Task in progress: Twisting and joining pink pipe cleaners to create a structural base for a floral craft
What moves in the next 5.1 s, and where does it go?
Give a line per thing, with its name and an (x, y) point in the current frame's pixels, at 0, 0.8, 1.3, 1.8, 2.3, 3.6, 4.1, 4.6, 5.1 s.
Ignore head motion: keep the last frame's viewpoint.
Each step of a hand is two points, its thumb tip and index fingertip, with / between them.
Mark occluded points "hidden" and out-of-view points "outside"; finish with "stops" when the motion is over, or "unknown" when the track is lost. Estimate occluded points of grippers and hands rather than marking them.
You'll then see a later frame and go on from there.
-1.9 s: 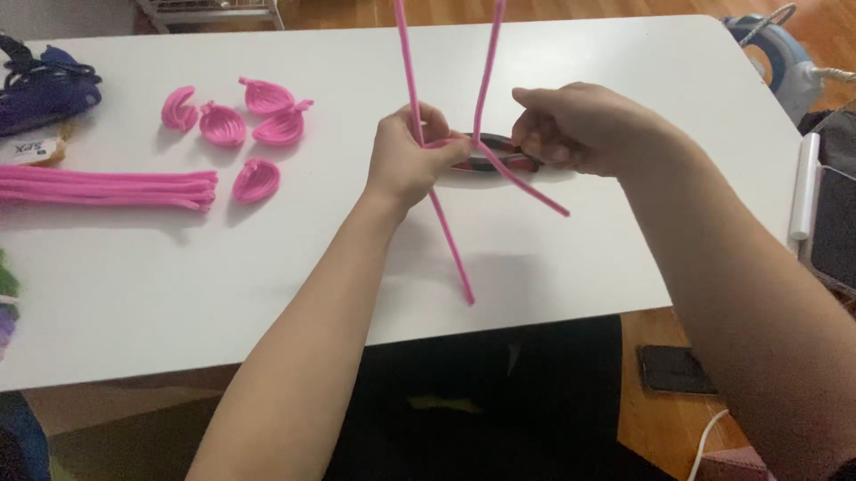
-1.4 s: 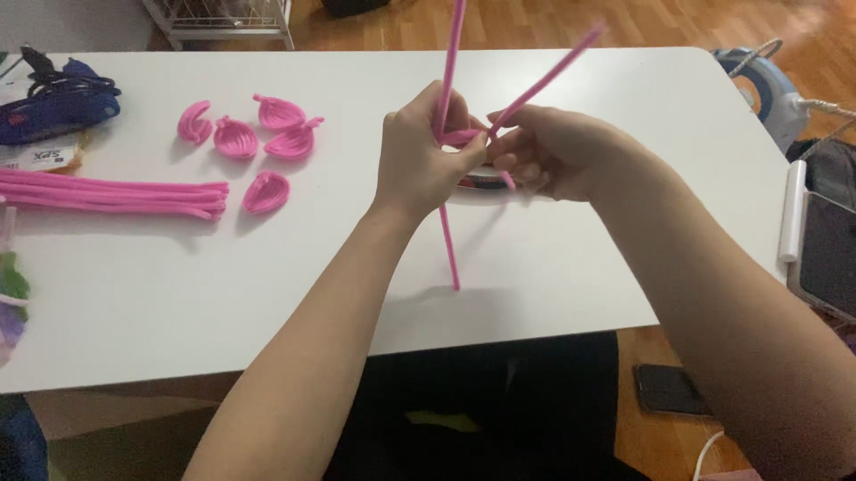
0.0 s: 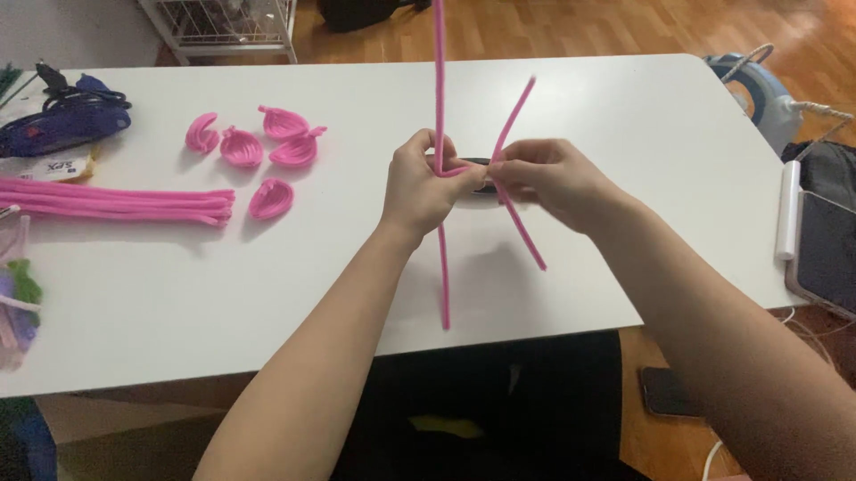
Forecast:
joined pink pipe cleaner frame: (464, 170) (465, 163) (462, 170) (483, 160) (501, 135) (481, 127) (457, 134) (454, 138) (454, 127)
left hand: (491, 178)/(462, 160) (457, 155)/(453, 165) (448, 167)/(442, 176) (469, 151)/(464, 163) (496, 131)/(478, 134) (467, 122)/(446, 114) (489, 133)/(469, 124) (484, 140)/(458, 125) (485, 129)/(450, 113)
right hand: (490, 169)/(489, 174) (491, 164)/(486, 173) (475, 171)/(470, 178) (501, 160)/(497, 167) (520, 137)/(511, 146) (504, 126)/(500, 130) (486, 139)/(487, 150) (479, 144)/(479, 145) (490, 135)/(496, 126)

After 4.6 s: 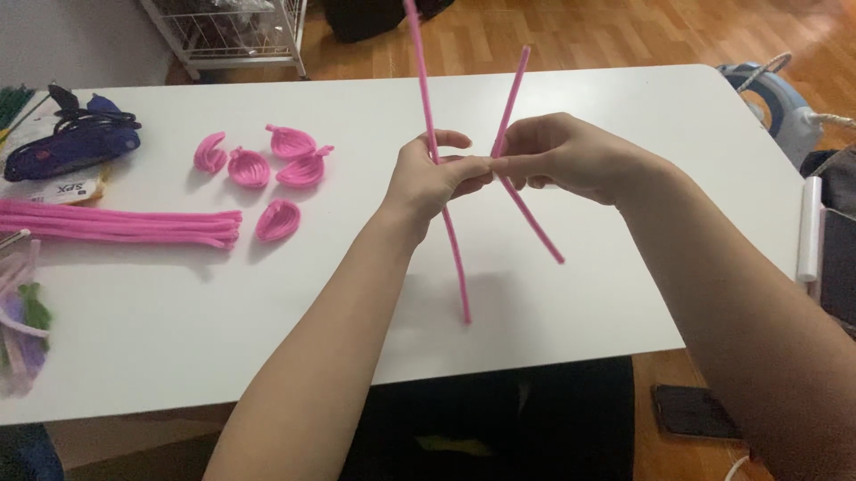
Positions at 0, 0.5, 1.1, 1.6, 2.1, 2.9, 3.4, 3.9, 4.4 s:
joined pink pipe cleaner frame: (465, 162) (465, 150) (449, 110) (461, 123) (477, 136) (486, 137) (496, 129) (486, 111) (485, 147)
left hand: (496, 164)/(470, 146) (497, 153)/(461, 135) (480, 113)/(452, 96) (494, 120)/(464, 106) (509, 139)/(475, 122) (517, 141)/(482, 130) (526, 134)/(493, 117) (517, 117)/(486, 101) (518, 142)/(488, 139)
right hand: (491, 169)/(491, 169) (502, 160)/(508, 150) (491, 94)/(477, 135) (497, 106)/(489, 135) (516, 127)/(507, 148) (533, 137)/(511, 151) (539, 135)/(531, 138) (522, 133)/(523, 119) (508, 147)/(509, 148)

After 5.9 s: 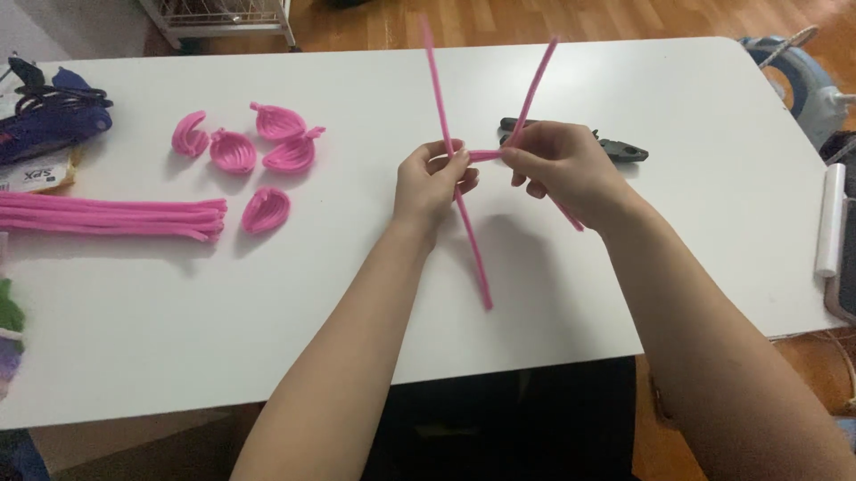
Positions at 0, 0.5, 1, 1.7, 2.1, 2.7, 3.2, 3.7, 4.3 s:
joined pink pipe cleaner frame: (483, 155) (477, 156) (476, 157) (464, 167) (457, 162) (456, 161) (467, 148) (450, 159) (467, 179)
left hand: (466, 150)/(458, 146) (461, 150)/(454, 149) (461, 154)/(452, 152) (488, 174)/(460, 157) (479, 170)/(457, 153) (469, 171)/(453, 151) (454, 150)/(443, 144) (481, 159)/(460, 142) (490, 175)/(465, 161)
right hand: (503, 156)/(505, 154) (496, 169)/(497, 154) (499, 160)/(501, 160) (492, 167)/(487, 174) (484, 160)/(480, 167) (468, 169)/(475, 170) (486, 160)/(493, 156) (480, 155)/(478, 173) (486, 184)/(486, 179)

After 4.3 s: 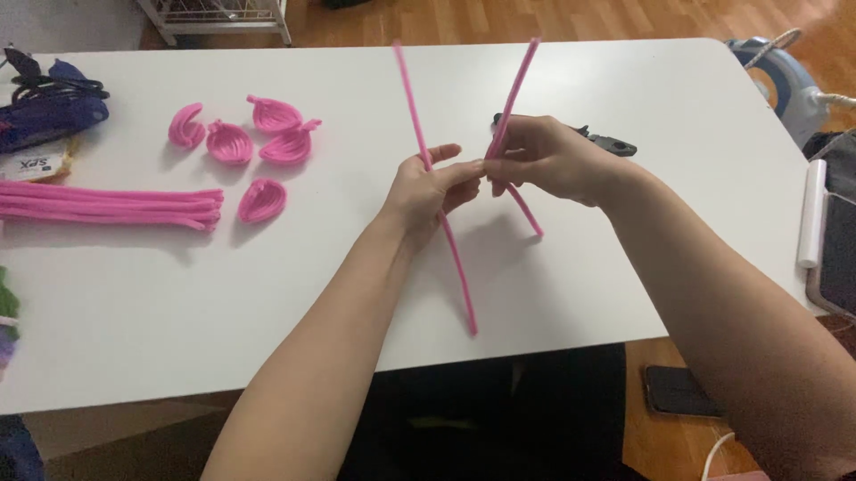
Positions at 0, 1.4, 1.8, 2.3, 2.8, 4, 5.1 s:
joined pink pipe cleaner frame: (461, 168) (478, 143) (474, 143) (471, 146) (470, 139) (443, 160) (446, 166)
left hand: (485, 164)/(460, 152) (469, 149)/(464, 160) (464, 145)/(452, 152) (458, 154)/(450, 158) (466, 151)/(456, 161) (420, 124)/(414, 125) (455, 182)/(437, 142)
right hand: (481, 173)/(480, 168) (495, 135)/(490, 140) (492, 139)/(494, 142) (496, 139)/(495, 136) (489, 125)/(493, 133) (536, 113)/(540, 81) (470, 183)/(457, 135)

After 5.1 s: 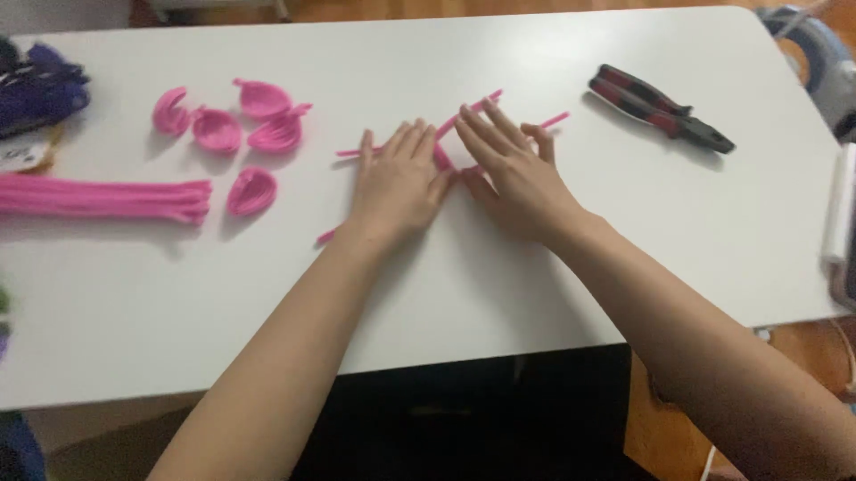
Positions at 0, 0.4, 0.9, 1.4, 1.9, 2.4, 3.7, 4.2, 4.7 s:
joined pink pipe cleaner frame: (443, 156) (433, 161) (430, 166) (430, 167) (456, 196) (454, 210) (457, 198) (458, 208) (459, 208)
left hand: (452, 173)/(433, 130) (442, 179)/(426, 141) (425, 187)/(418, 149) (413, 185)/(394, 142) (473, 213)/(453, 170) (503, 262)/(470, 202) (460, 257)/(448, 226) (462, 262)/(460, 211) (458, 263)/(458, 226)
right hand: (468, 174)/(454, 123) (448, 178)/(428, 138) (441, 176)/(425, 143) (441, 178)/(425, 145) (468, 209)/(449, 167) (519, 223)/(507, 191) (518, 225)/(517, 221) (493, 243)/(495, 218) (477, 254)/(468, 221)

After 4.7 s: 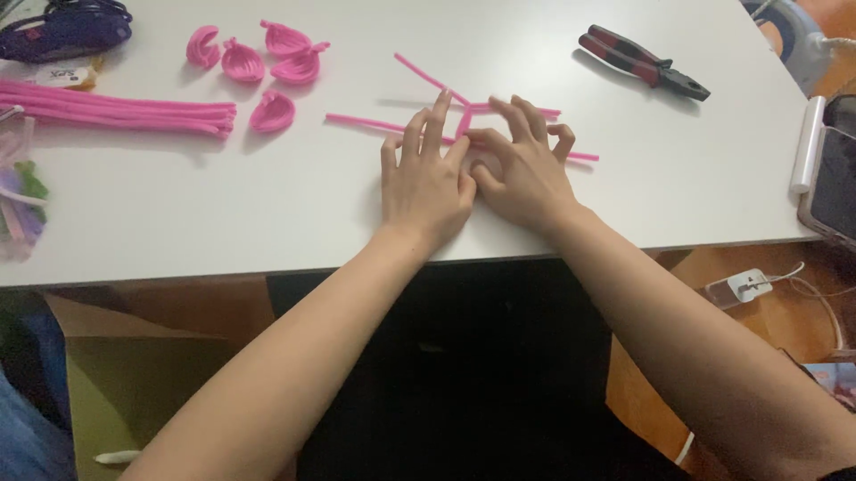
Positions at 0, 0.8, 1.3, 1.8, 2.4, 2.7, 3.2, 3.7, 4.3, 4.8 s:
joined pink pipe cleaner frame: (464, 124) (474, 126) (473, 128) (475, 130) (472, 129) (473, 128) (472, 131) (474, 130) (479, 129) (490, 115)
left hand: (461, 176)/(463, 143) (471, 176)/(473, 149) (467, 177)/(471, 155) (467, 183)/(471, 166) (465, 182)/(470, 156) (470, 180)/(473, 146) (474, 180)/(475, 140) (471, 179)/(474, 141) (465, 166)/(474, 145) (466, 142)/(470, 135)
right hand: (480, 170)/(472, 141) (482, 139)/(475, 129) (482, 140)/(470, 125) (486, 141)/(474, 139) (486, 141)/(475, 129) (486, 139)/(480, 138) (487, 141)/(483, 137) (485, 139)/(483, 134) (543, 148)/(562, 130) (559, 192)/(566, 190)

